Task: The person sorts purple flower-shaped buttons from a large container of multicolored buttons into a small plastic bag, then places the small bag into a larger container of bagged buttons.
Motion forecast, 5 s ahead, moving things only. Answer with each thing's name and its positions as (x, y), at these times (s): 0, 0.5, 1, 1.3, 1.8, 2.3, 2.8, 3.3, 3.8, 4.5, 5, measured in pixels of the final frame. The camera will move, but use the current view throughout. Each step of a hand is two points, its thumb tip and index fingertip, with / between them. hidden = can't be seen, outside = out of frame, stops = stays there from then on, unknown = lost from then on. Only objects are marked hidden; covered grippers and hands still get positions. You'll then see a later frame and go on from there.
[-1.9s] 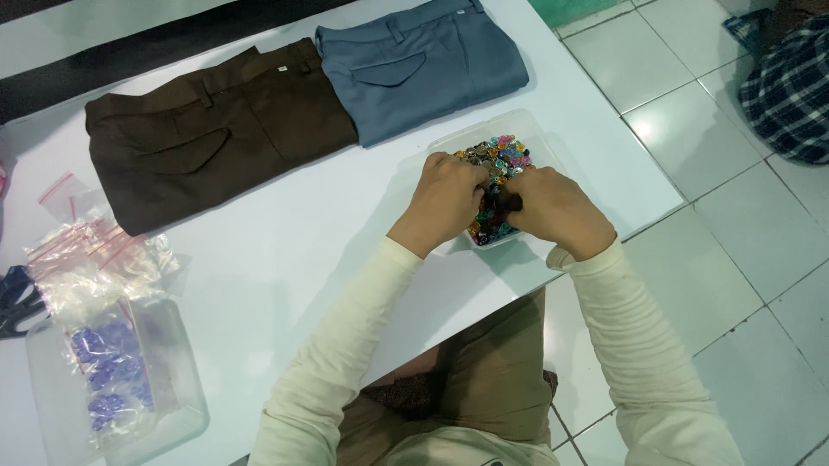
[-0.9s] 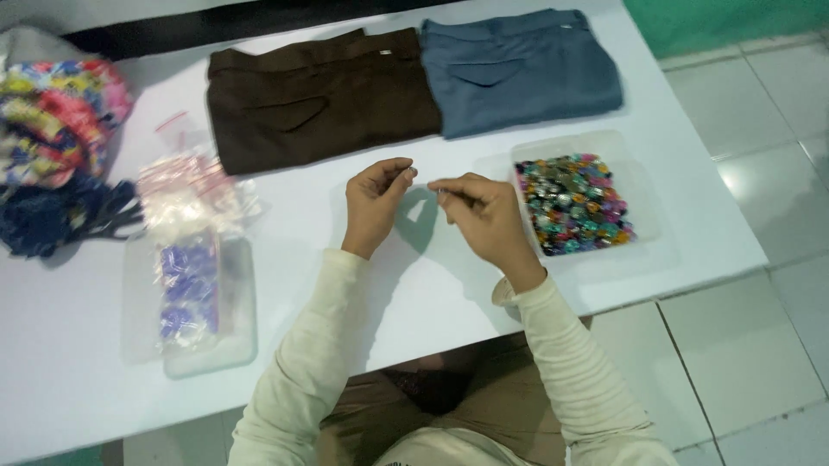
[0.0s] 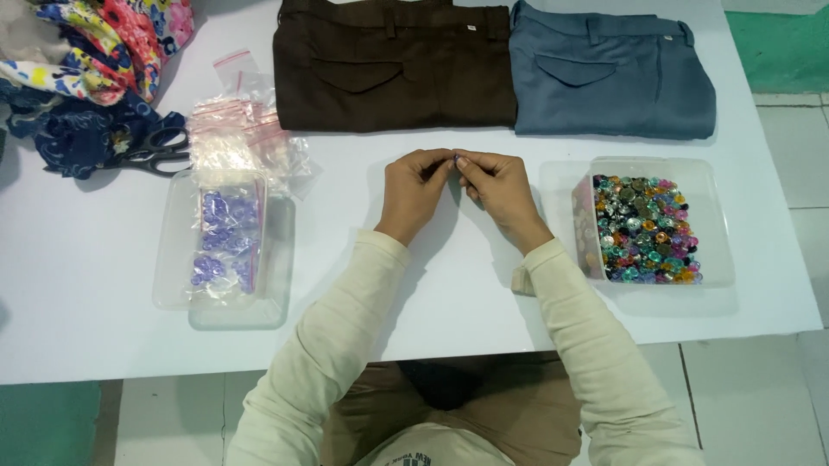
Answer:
purple flower-shaped button: hidden hidden hidden (439, 155) (436, 166) (441, 161) (434, 161) (428, 165) (431, 171) stops
purple flower-shaped button: (457, 157) (452, 156) (453, 165) (454, 163) (453, 161) (450, 162) (445, 162) (438, 165) stops
left hand: (451, 161)/(455, 151) (445, 164)/(449, 152) (431, 165)/(440, 160) (433, 161)/(438, 157) (426, 174)/(433, 145) (432, 159)/(438, 163) (433, 166)/(442, 156) (436, 176)/(430, 159) (470, 176)/(474, 166) (671, 228)/(670, 231) (641, 211)/(642, 220)
right hand: (458, 161)/(453, 154) (460, 164)/(455, 159) (463, 167)/(455, 159) (459, 171)/(453, 156) (455, 170)/(449, 151) (451, 165)/(446, 155) (446, 166)/(443, 154) (448, 174)/(446, 158) (476, 246)/(474, 237) (721, 274)/(722, 250) (704, 247)/(698, 228)

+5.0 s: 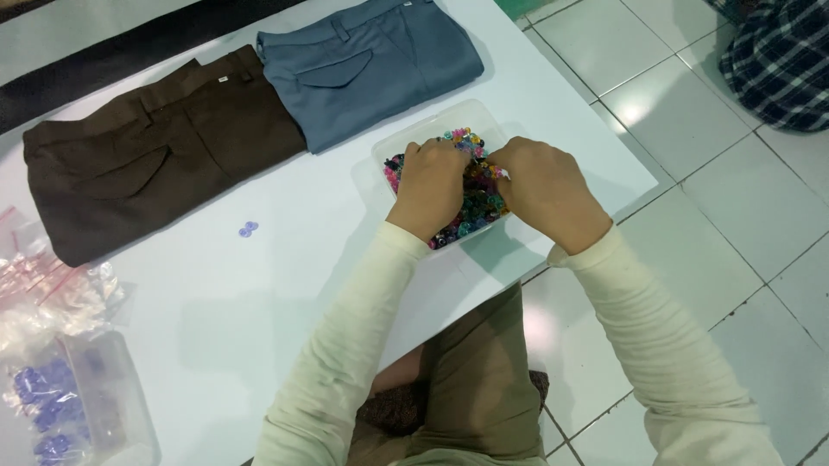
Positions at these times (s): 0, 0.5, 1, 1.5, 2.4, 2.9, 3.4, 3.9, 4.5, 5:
left hand: (449, 170)/(457, 177) (445, 169)/(455, 170) (411, 176)/(419, 169) (411, 151)/(422, 135) (403, 144)/(413, 128) (407, 150)/(417, 133) (408, 149)/(418, 136) (427, 158)/(437, 149) (401, 169)/(410, 151) (245, 258)/(240, 248)
right hand: (503, 178)/(494, 163) (494, 175)/(498, 184) (476, 180)/(461, 181) (491, 172)/(455, 161) (429, 195)/(422, 181) (469, 166)/(457, 148) (436, 181)/(425, 167) (464, 162)/(453, 141) (434, 167)/(429, 155) (298, 247)/(287, 239)

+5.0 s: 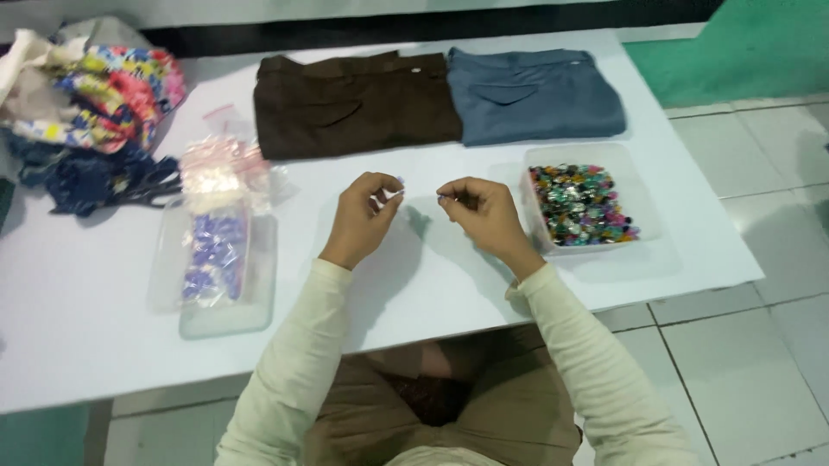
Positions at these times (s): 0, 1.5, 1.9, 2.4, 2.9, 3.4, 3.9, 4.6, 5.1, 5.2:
purple flower-shaped button: (440, 195) (400, 188) stops
left hand: (400, 198)/(401, 188) (386, 196)/(388, 186) (381, 191)/(382, 187) (387, 194)/(388, 190) (382, 187)/(383, 185) (386, 179)/(386, 180) (390, 190)/(386, 187) (389, 190)/(386, 188) (379, 184)/(380, 184) (382, 187)/(383, 185)
right hand: (446, 204)/(440, 195) (405, 192)/(403, 185) (404, 189)/(402, 186) (402, 189)/(398, 184) (409, 176)/(402, 171) (407, 171)/(402, 166) (405, 186)/(402, 182) (406, 185)/(406, 182) (418, 177)/(429, 193) (418, 180)/(433, 195)

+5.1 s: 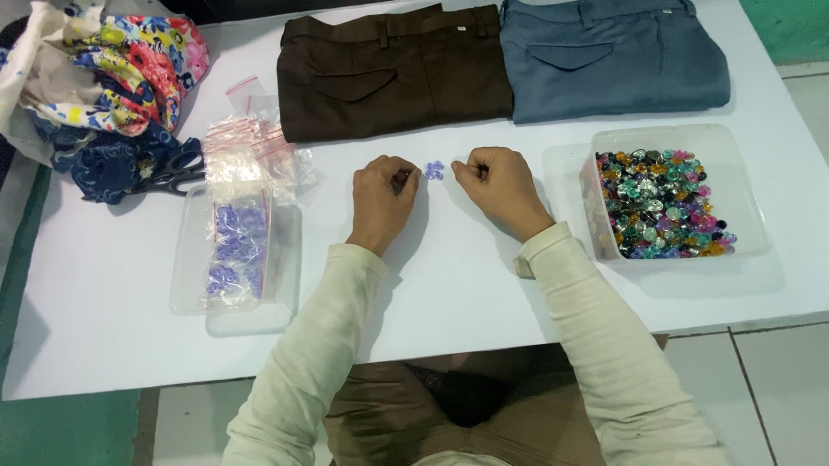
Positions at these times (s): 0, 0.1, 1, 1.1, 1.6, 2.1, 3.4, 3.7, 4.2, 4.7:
left hand: (413, 174)/(415, 173) (417, 176)/(418, 174) (421, 179)/(423, 178) (422, 175)/(422, 175) (429, 177)/(424, 160) (514, 301)/(537, 283) (645, 226)/(670, 217) (636, 206)/(652, 198) (629, 201)/(633, 199) (638, 197)/(643, 197)
right hand: (459, 167)/(471, 186) (459, 170)/(476, 189) (460, 165)/(454, 154) (464, 163)/(458, 153) (468, 175)/(469, 152) (529, 295)/(521, 262) (666, 301)/(715, 262) (709, 305)/(735, 270) (731, 219)/(717, 197) (708, 198)/(703, 197)

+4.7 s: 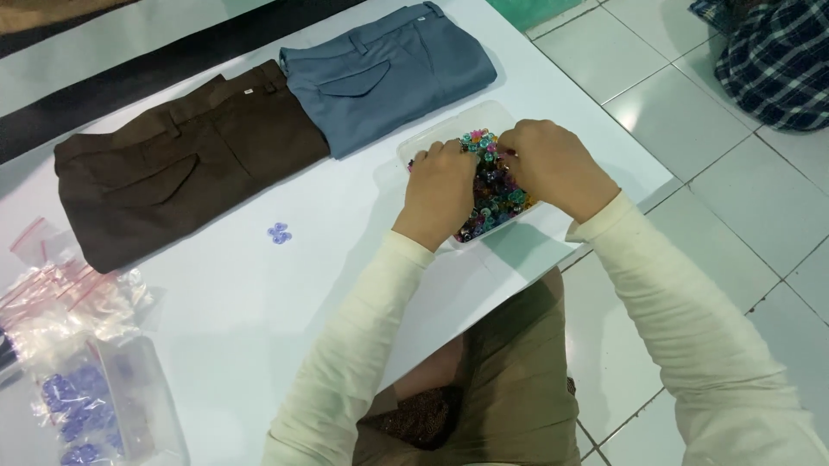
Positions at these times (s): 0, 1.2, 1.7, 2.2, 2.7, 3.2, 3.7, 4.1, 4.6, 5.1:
left hand: (461, 179)/(465, 177) (486, 150)/(484, 140) (480, 140)/(480, 137) (456, 160)/(458, 159) (464, 170)/(461, 173) (454, 176)/(456, 169) (481, 188)/(485, 186) (468, 190)/(469, 191) (480, 203)/(481, 199) (459, 191)/(462, 191)
right hand: (508, 159)/(506, 159) (493, 147)/(485, 134) (498, 150)/(475, 132) (502, 174)/(486, 159) (514, 164)/(502, 153) (520, 164)/(508, 163) (520, 154)/(500, 152) (518, 166)/(492, 161) (516, 176)/(498, 172) (514, 185)/(497, 167)

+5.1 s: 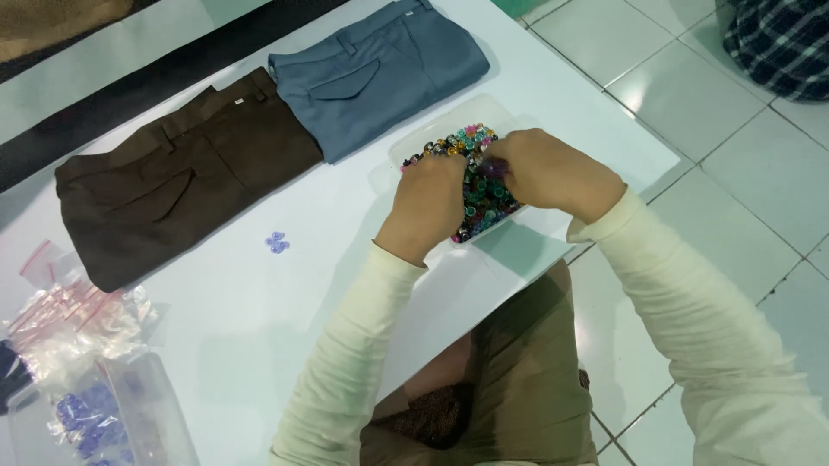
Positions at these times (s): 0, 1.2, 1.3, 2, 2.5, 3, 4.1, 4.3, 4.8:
left hand: (451, 188)/(454, 187) (452, 195)/(461, 194) (452, 194)/(459, 196) (439, 174)/(445, 175) (440, 175)/(445, 170) (447, 179)/(453, 180) (455, 177)/(460, 181) (459, 175)/(466, 173) (475, 184)/(481, 176)
right hand: (505, 178)/(489, 161) (510, 158)/(504, 151) (504, 168)/(496, 156) (507, 159)/(491, 150) (504, 167)/(488, 167) (502, 161)/(494, 158) (502, 169)/(490, 160) (502, 167)/(495, 156) (513, 166)/(508, 156)

